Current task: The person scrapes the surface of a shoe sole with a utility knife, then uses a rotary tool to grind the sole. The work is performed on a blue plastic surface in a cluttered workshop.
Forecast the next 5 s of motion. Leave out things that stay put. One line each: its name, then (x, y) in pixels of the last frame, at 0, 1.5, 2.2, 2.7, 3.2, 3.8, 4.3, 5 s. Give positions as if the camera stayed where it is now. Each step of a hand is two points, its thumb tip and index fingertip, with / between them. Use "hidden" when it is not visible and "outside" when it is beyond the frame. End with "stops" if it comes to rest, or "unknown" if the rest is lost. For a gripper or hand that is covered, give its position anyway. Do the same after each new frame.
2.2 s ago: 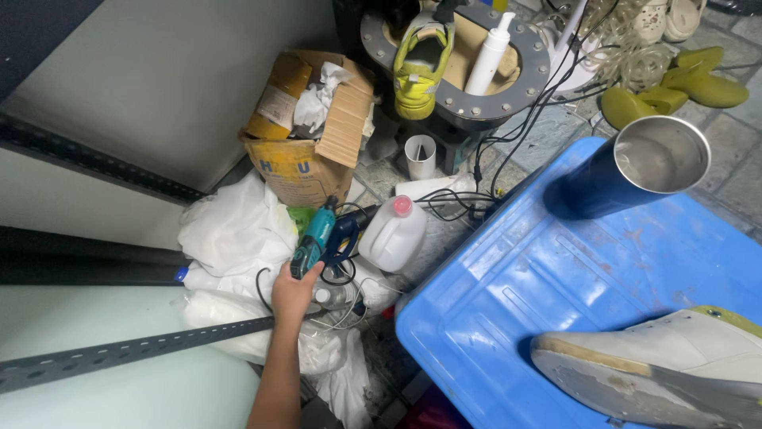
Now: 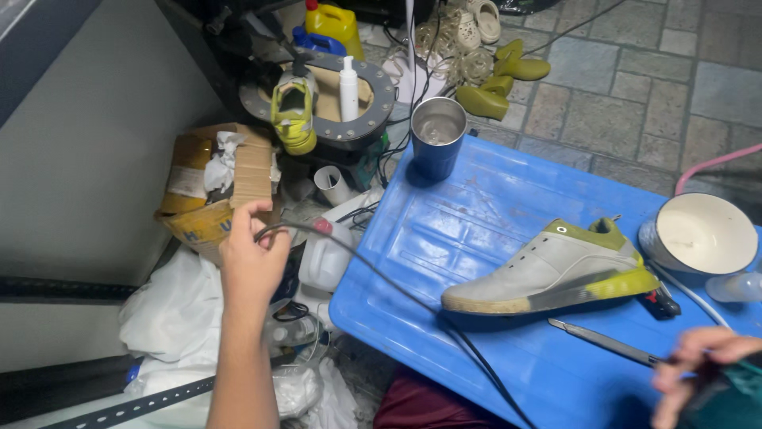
teal and black corded rotary tool: (732, 396) (506, 234) (531, 254) (673, 353) (658, 363) (618, 352) (601, 339) (583, 337)
gray and yellow sneaker with worn sole: (554, 274) (554, 274) (554, 274) (546, 280) (502, 257) (501, 265) (503, 250) (509, 248)
left hand: (280, 234)/(265, 213) (188, 218)/(161, 207) (461, 335)/(463, 300) (518, 335)/(520, 265) (479, 254)/(482, 227) (491, 272)/(510, 221) (512, 295)/(500, 199) (515, 290)/(498, 196)
right hand: (723, 396)/(676, 322) (516, 208)/(501, 200) (543, 244)/(532, 210) (681, 374)/(648, 298) (643, 382)/(628, 313) (583, 353)/(592, 297) (569, 343)/(583, 286) (553, 338)/(568, 281)

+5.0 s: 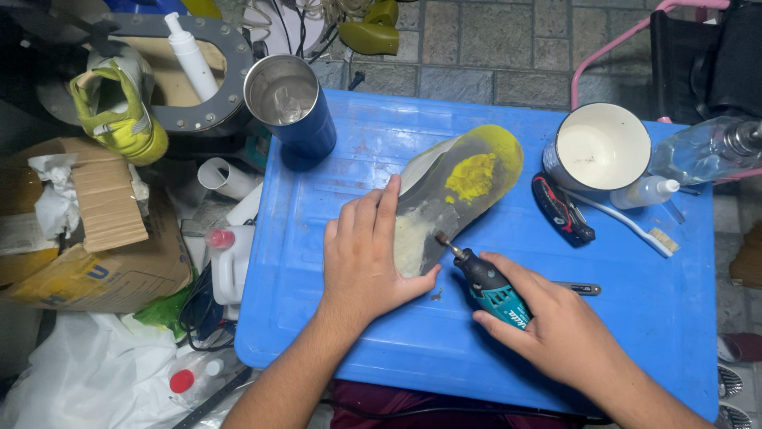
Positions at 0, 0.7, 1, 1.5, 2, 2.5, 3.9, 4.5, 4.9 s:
teal and black corded rotary tool: (508, 307) (507, 306) (508, 304) (515, 294) (508, 306) (514, 302) (524, 289) (522, 295) (520, 298)
right hand: (480, 316)/(487, 249) (479, 313)/(488, 245) (481, 312)/(489, 244) (480, 307)/(492, 241) (482, 313)/(491, 246) (484, 311)/(491, 245) (495, 303)/(500, 236) (491, 306)/(493, 239) (490, 307)/(494, 239)

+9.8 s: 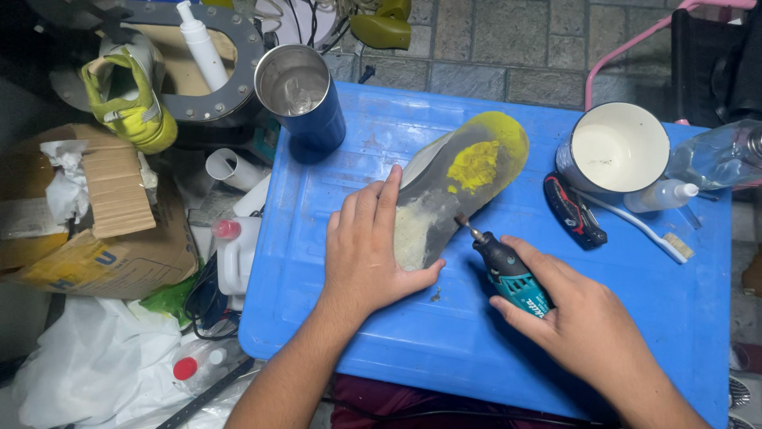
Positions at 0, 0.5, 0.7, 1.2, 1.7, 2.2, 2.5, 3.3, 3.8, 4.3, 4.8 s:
teal and black corded rotary tool: (524, 293) (523, 293) (518, 297) (508, 306) (514, 300) (514, 300) (515, 300) (512, 300) (523, 285) (521, 291) (513, 297)

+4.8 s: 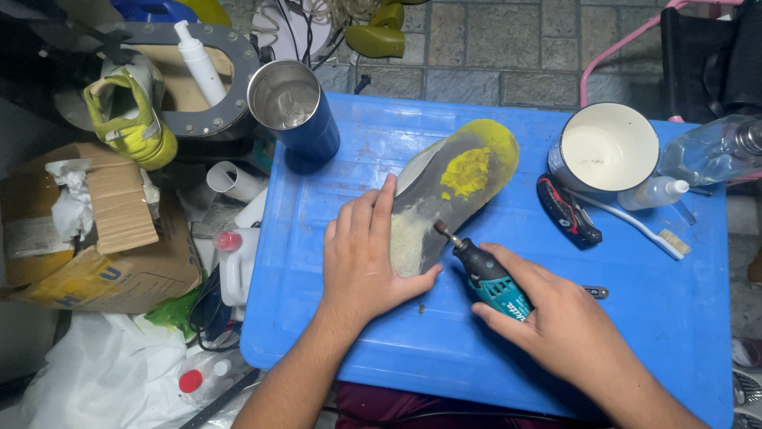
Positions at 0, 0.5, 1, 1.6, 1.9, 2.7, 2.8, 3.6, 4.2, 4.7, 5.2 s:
teal and black corded rotary tool: (507, 299) (513, 292) (513, 292) (510, 293) (501, 299) (491, 310) (499, 298) (506, 301) (510, 305) (531, 295) (564, 279)
gray and yellow sneaker with worn sole: (439, 198) (439, 198) (438, 198) (441, 198) (441, 197) (442, 199) (442, 198) (440, 199) (439, 196) (425, 188) (408, 175)
left hand: (437, 272)/(386, 174) (435, 273)/(386, 176) (437, 274)/(387, 176) (438, 273)/(388, 176) (439, 273)/(388, 175) (437, 271)/(388, 176) (436, 272)/(388, 177) (439, 273)/(389, 175) (437, 272)/(387, 176) (424, 262)/(403, 184) (413, 246)/(398, 217)
right hand: (477, 308)/(487, 237) (478, 307)/(490, 236) (480, 305)/(496, 238) (477, 307)/(491, 240) (471, 311)/(482, 244) (466, 318)/(476, 251) (470, 315)/(480, 245) (481, 314)/(491, 246) (479, 318)/(489, 253) (507, 310)/(511, 244) (576, 282)/(533, 225)

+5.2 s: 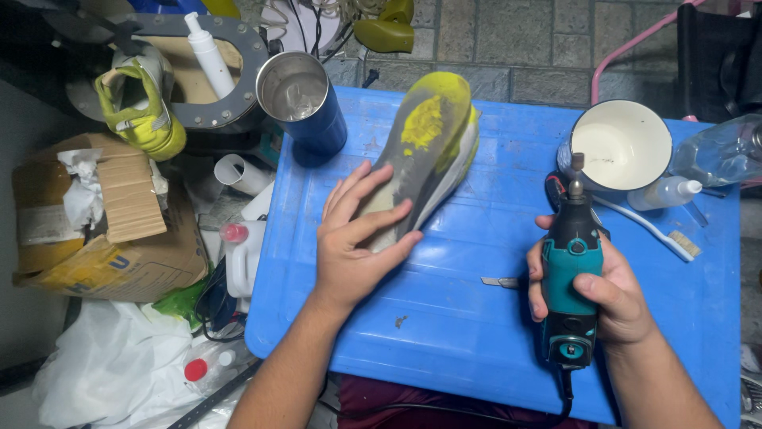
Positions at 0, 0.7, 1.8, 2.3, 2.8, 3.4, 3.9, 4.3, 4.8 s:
teal and black corded rotary tool: (571, 276) (576, 287) (563, 293) (558, 294) (562, 276) (558, 282) (557, 287) (560, 280) (560, 280)
gray and yellow sneaker with worn sole: (414, 167) (454, 199) (441, 194) stops
left hand: (418, 239)/(404, 210) (471, 206)/(425, 153) (442, 187)/(417, 152) stops
right hand: (583, 280)/(542, 221) (593, 293)/(543, 228) (535, 314)/(507, 249) (531, 314)/(503, 249) (530, 303)/(511, 236) stops

